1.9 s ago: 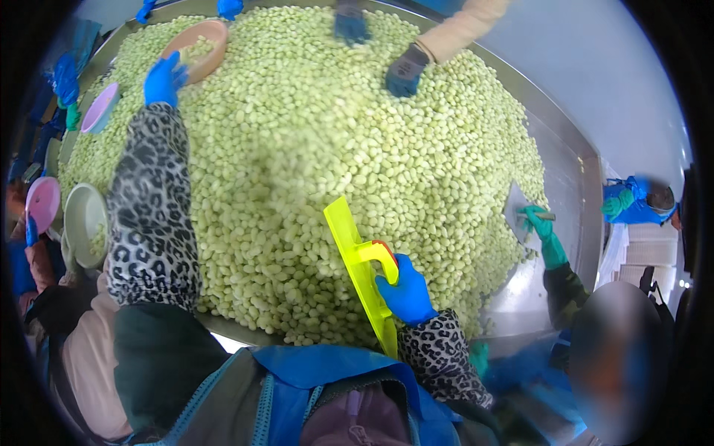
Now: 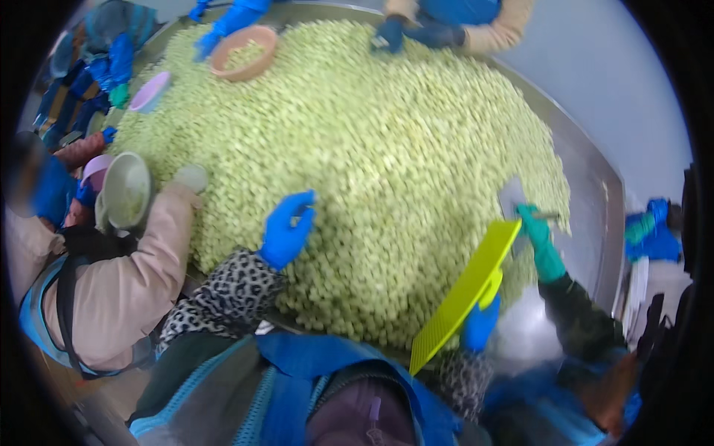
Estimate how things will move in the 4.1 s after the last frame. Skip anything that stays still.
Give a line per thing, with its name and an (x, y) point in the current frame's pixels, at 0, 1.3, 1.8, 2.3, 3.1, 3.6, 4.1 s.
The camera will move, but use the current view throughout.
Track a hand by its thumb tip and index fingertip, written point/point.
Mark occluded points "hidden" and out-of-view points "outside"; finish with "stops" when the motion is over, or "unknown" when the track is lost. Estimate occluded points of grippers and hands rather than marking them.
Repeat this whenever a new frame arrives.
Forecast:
yellow plastic trowel with red-trimmed handle: (467, 294) (415, 224) (443, 300) (441, 296) (413, 279) stops
left hand: (313, 212)/(312, 196) (276, 289)/(275, 273) (342, 318)/(346, 310) (341, 310)/(347, 307) (358, 223)/(359, 220) (342, 54)/(324, 54) (379, 219)/(382, 212)
right hand: (474, 294)/(487, 285) (421, 224)/(429, 219) (447, 299)/(463, 287) (442, 293)/(448, 280) (419, 277)/(432, 270) stops

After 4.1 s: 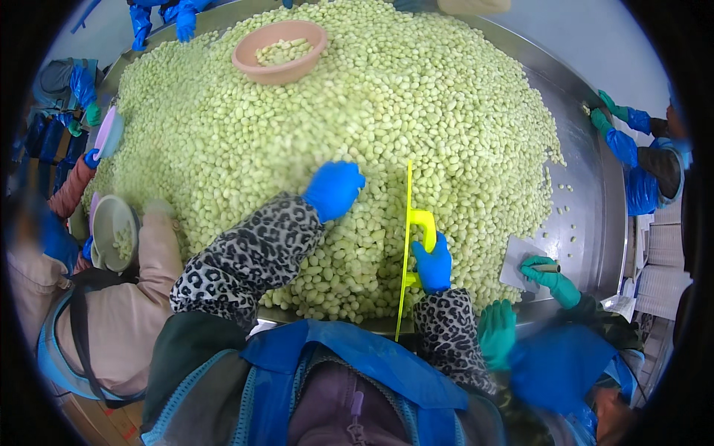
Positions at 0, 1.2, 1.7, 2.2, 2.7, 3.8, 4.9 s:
yellow plastic trowel with red-trimmed handle: (409, 248) (472, 189) (381, 246) (491, 226) (412, 238) (457, 246) (417, 227)
left hand: (358, 191)/(360, 184) (357, 188)/(361, 179) (316, 183)/(317, 169) (310, 200)/(313, 193) (315, 205)/(316, 197) (334, 219)/(338, 213) (309, 254)/(293, 270)
right hand: (415, 244)/(428, 233) (477, 190)/(483, 182) (402, 251)/(408, 233) (493, 218)/(497, 217) (429, 240)/(436, 229) (459, 235)/(459, 233) (438, 227)/(447, 223)

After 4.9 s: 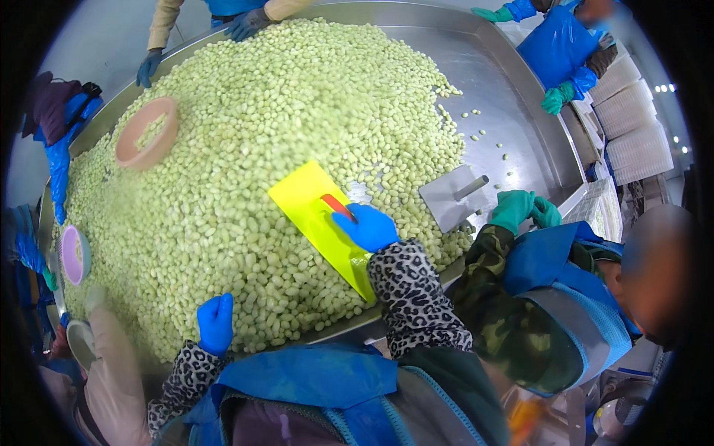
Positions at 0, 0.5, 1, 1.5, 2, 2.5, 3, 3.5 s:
left hand: (227, 297)/(222, 317) (223, 293)/(223, 311) (229, 291)/(228, 310) (231, 293)/(231, 311) (238, 291)/(237, 309) (244, 289)/(246, 306) (208, 256)/(234, 256) (174, 223)/(191, 209)
right hand: (339, 218)/(351, 210) (415, 179)/(418, 175) (388, 174)/(389, 171) (363, 157)/(369, 149) (388, 164)/(387, 166) (288, 163)/(290, 157) (258, 184)/(260, 176) (243, 159)/(243, 149)

